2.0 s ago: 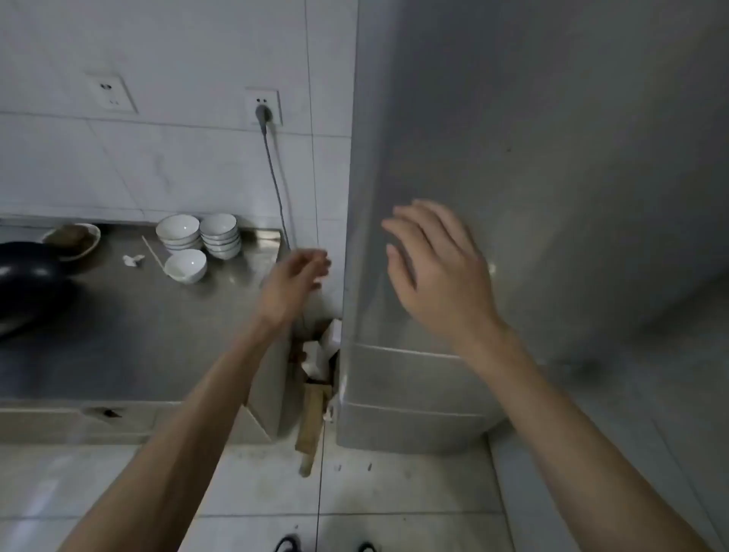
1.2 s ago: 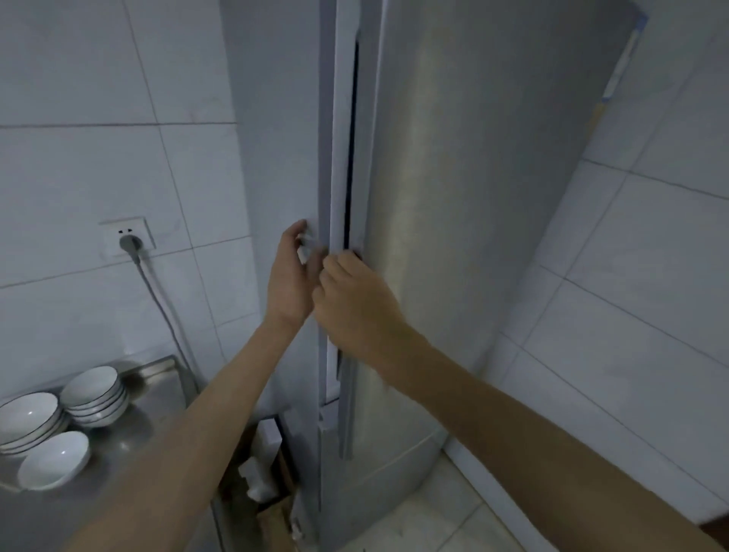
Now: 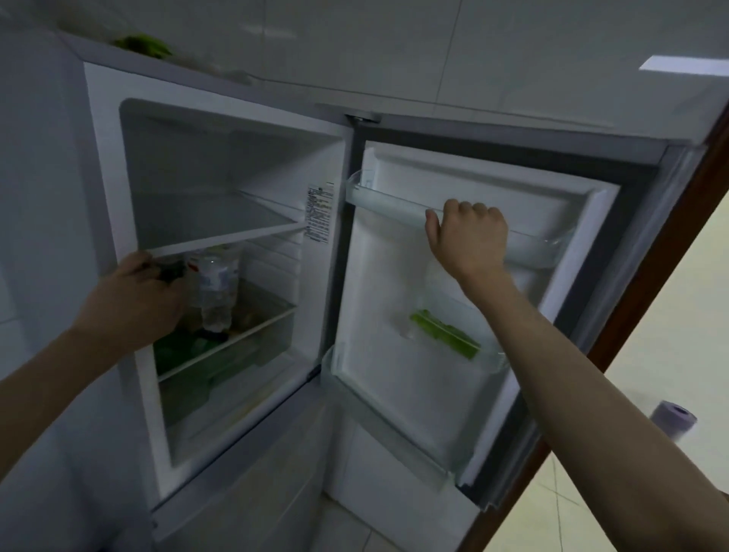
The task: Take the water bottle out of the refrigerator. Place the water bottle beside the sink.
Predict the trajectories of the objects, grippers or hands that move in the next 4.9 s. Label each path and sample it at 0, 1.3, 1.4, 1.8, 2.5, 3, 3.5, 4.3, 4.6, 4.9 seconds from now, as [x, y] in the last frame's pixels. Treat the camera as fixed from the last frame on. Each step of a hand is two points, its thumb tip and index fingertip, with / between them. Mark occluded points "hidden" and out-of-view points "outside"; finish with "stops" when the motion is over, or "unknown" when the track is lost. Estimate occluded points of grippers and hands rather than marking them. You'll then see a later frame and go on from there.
silver upper refrigerator door: [473, 302] [475, 251] [477, 251] [464, 262] hidden hidden hidden hidden hidden hidden
clear water bottle with green cap: [216, 294] [241, 287] [243, 286] [298, 310] outside hidden hidden hidden hidden hidden
right hand: [436, 212]/[460, 231] [504, 201]/[505, 223] [503, 200]/[503, 223] [487, 237]/[489, 231] outside unknown

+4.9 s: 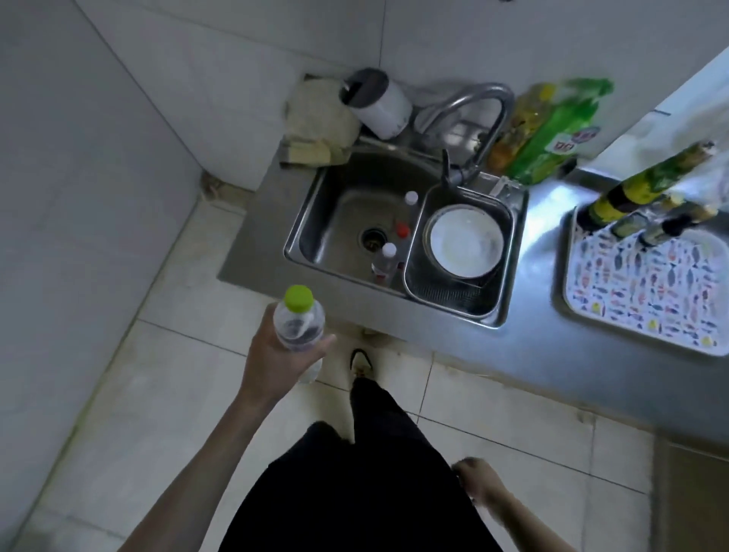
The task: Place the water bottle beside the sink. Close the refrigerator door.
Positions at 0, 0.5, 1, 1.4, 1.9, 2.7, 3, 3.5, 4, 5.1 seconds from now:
clear water bottle with green cap: [301, 329] [255, 167] [262, 130] [267, 145] [273, 155] hidden hidden hidden hidden hidden
left hand: [331, 346]/[306, 320] [286, 208]/[268, 182] [288, 169]/[276, 140] [285, 177]/[273, 161] [312, 297]/[306, 298] outside outside outside outside unknown
right hand: [466, 486]/[461, 495] [365, 279]/[364, 290] [342, 299]/[349, 299] [343, 299]/[352, 304] [362, 383]/[351, 390] outside outside outside outside unknown

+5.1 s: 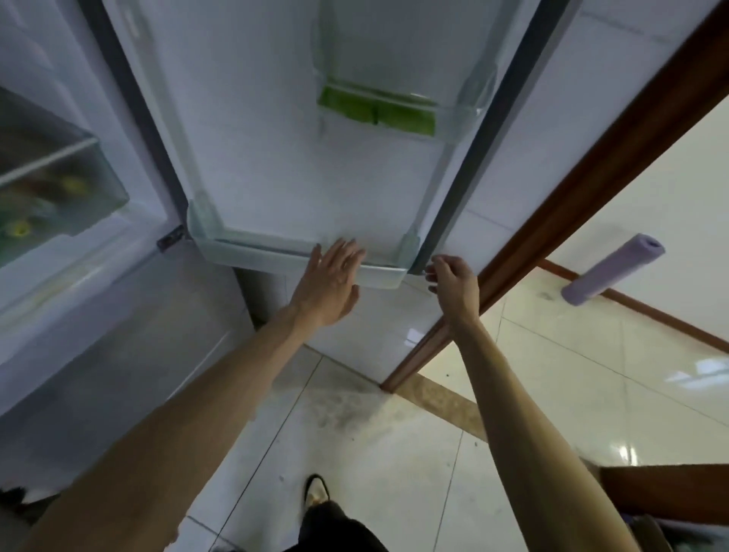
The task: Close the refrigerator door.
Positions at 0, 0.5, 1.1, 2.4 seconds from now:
silver upper refrigerator door: [330, 91] [340, 104] outside outside
left hand: [356, 287]/[359, 250] [290, 338]/[304, 324] outside unknown
right hand: [435, 262]/[427, 263] [478, 236]/[516, 217] outside outside

